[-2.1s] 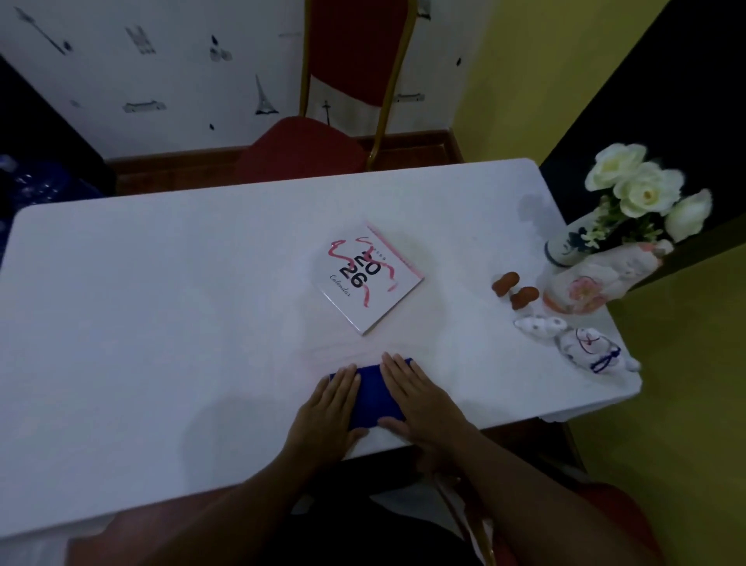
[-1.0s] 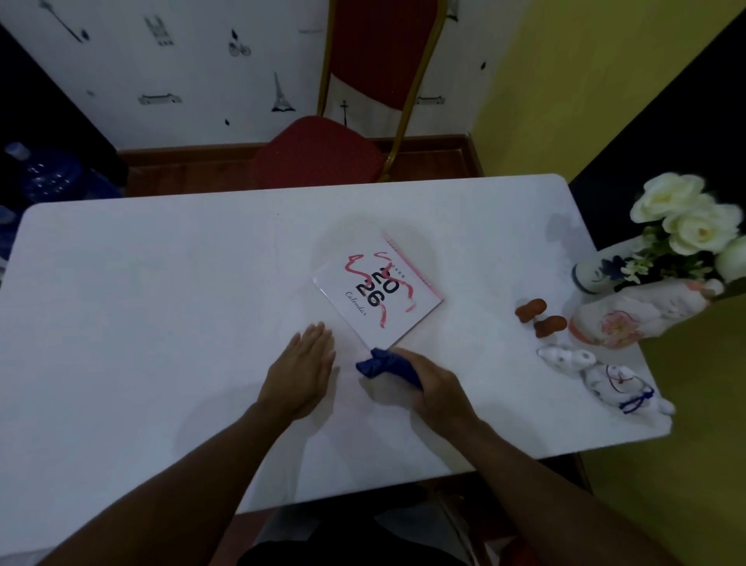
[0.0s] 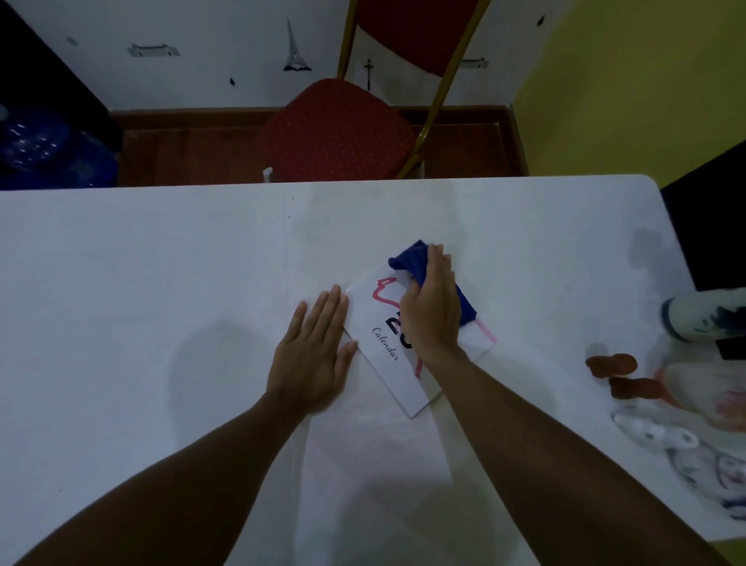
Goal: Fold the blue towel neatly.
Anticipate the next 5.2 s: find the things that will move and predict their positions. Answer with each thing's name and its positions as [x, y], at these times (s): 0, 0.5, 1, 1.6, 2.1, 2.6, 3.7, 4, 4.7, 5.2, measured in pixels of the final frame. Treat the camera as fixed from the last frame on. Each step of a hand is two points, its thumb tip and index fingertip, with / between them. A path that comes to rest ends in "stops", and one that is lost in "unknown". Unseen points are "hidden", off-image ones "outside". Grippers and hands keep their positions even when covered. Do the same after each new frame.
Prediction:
blue towel: [434, 284] [408, 323] [422, 306] [461, 341] [424, 371] [423, 293] [435, 362] [425, 288] [429, 370] [438, 316]
right hand: [413, 280]/[434, 247] [380, 335]/[382, 302] [403, 322]/[392, 291] [437, 344]/[437, 307] [408, 392]/[392, 352] [401, 315]/[395, 273] [423, 382]/[402, 343] [407, 317]/[396, 267] [435, 340]/[420, 316] [416, 320]/[404, 288]

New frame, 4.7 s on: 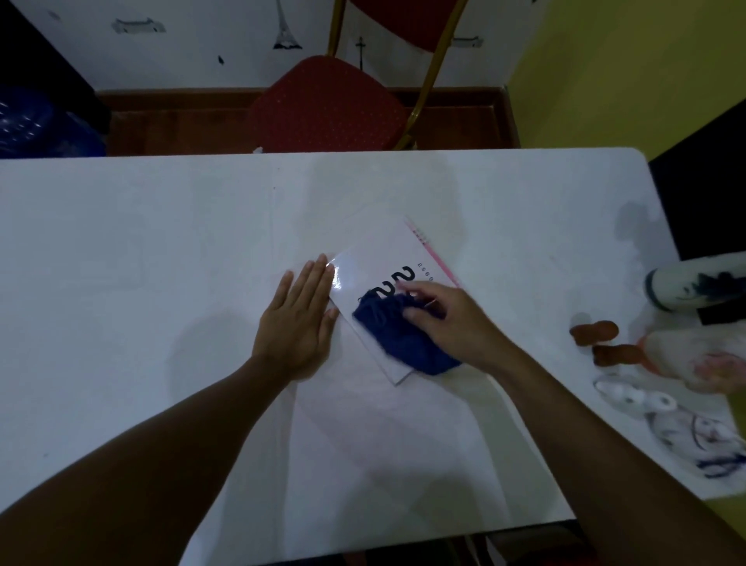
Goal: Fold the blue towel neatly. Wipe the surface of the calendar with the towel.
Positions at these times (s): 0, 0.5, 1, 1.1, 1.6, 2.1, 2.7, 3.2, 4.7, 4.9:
blue towel: [407, 333] [418, 284] [428, 333] [444, 315] [395, 313] [401, 263] [431, 304] [398, 327] [409, 411] [409, 407]
left hand: [331, 306]/[325, 267] [330, 306]/[324, 267] [330, 307]/[324, 265] [330, 306]/[323, 265] [331, 307]/[323, 267] [331, 307]/[323, 266] [328, 308]/[321, 266] [332, 308]/[324, 267] [386, 414]/[387, 391] [385, 420]/[393, 403]
right hand: [413, 305]/[399, 282] [396, 289]/[385, 257] [413, 346]/[396, 312] [424, 320]/[411, 285] [379, 329]/[364, 292] [387, 271]/[371, 239] [407, 307]/[400, 267] [382, 343]/[363, 309] [432, 417]/[414, 400] [448, 432]/[427, 416]

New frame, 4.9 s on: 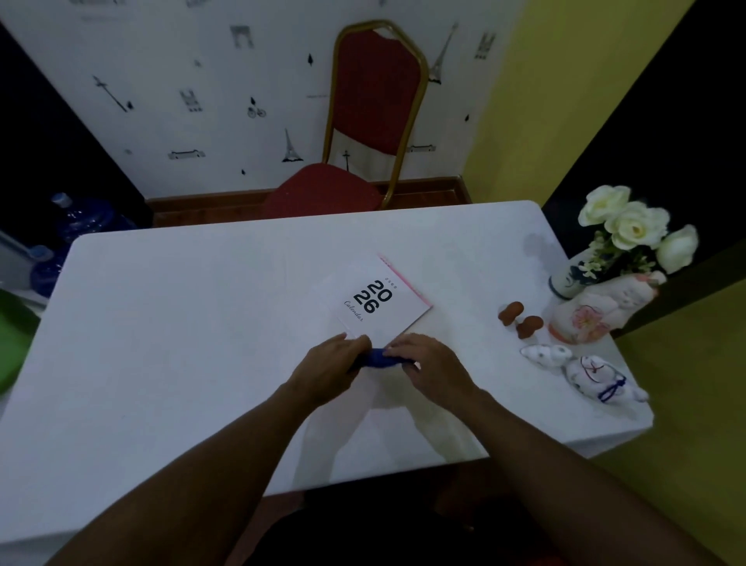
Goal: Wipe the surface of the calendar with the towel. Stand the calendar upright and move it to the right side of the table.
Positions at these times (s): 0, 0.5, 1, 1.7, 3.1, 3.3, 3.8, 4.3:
blue towel: [380, 358] [379, 397] stops
white 2026 desk calendar: [377, 300] [377, 300] [377, 300] [380, 303] [373, 283] [373, 286] [375, 295] [375, 304]
left hand: [363, 364]/[368, 355] [362, 424]/[361, 390] [356, 338]/[357, 323] [345, 300]/[333, 279] [344, 312]/[326, 279] [340, 314]/[328, 284] [338, 315]/[326, 292] [321, 331]/[330, 305]
right hand: [406, 370]/[390, 359] [402, 425]/[396, 395] [400, 349]/[402, 342] [403, 325]/[406, 325] [403, 302]/[422, 272] [405, 306]/[422, 279] [413, 314]/[412, 292] [417, 331]/[411, 297]

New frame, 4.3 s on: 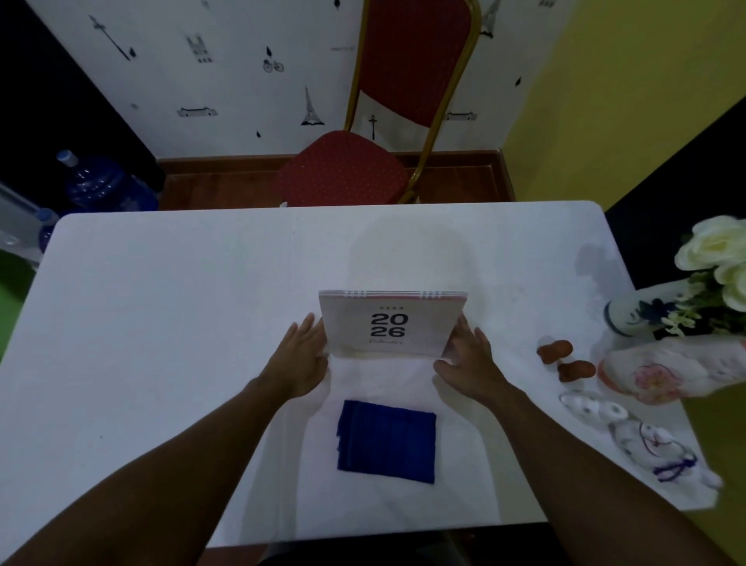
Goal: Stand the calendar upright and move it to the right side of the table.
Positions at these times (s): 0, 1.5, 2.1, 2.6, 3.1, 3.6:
white 2026 desk calendar: [390, 323] [391, 330] [494, 290] [574, 290] [574, 293] [578, 296]
left hand: [324, 355]/[337, 322] [343, 345]/[340, 298] [436, 298]/[444, 245] [517, 283]/[528, 242] [520, 284]/[516, 244] [522, 296]/[522, 255]
right hand: [437, 364]/[433, 319] [441, 361]/[457, 300] [536, 338]/[569, 276] [601, 347]/[625, 307] [598, 354]/[622, 320] [594, 363]/[618, 329]

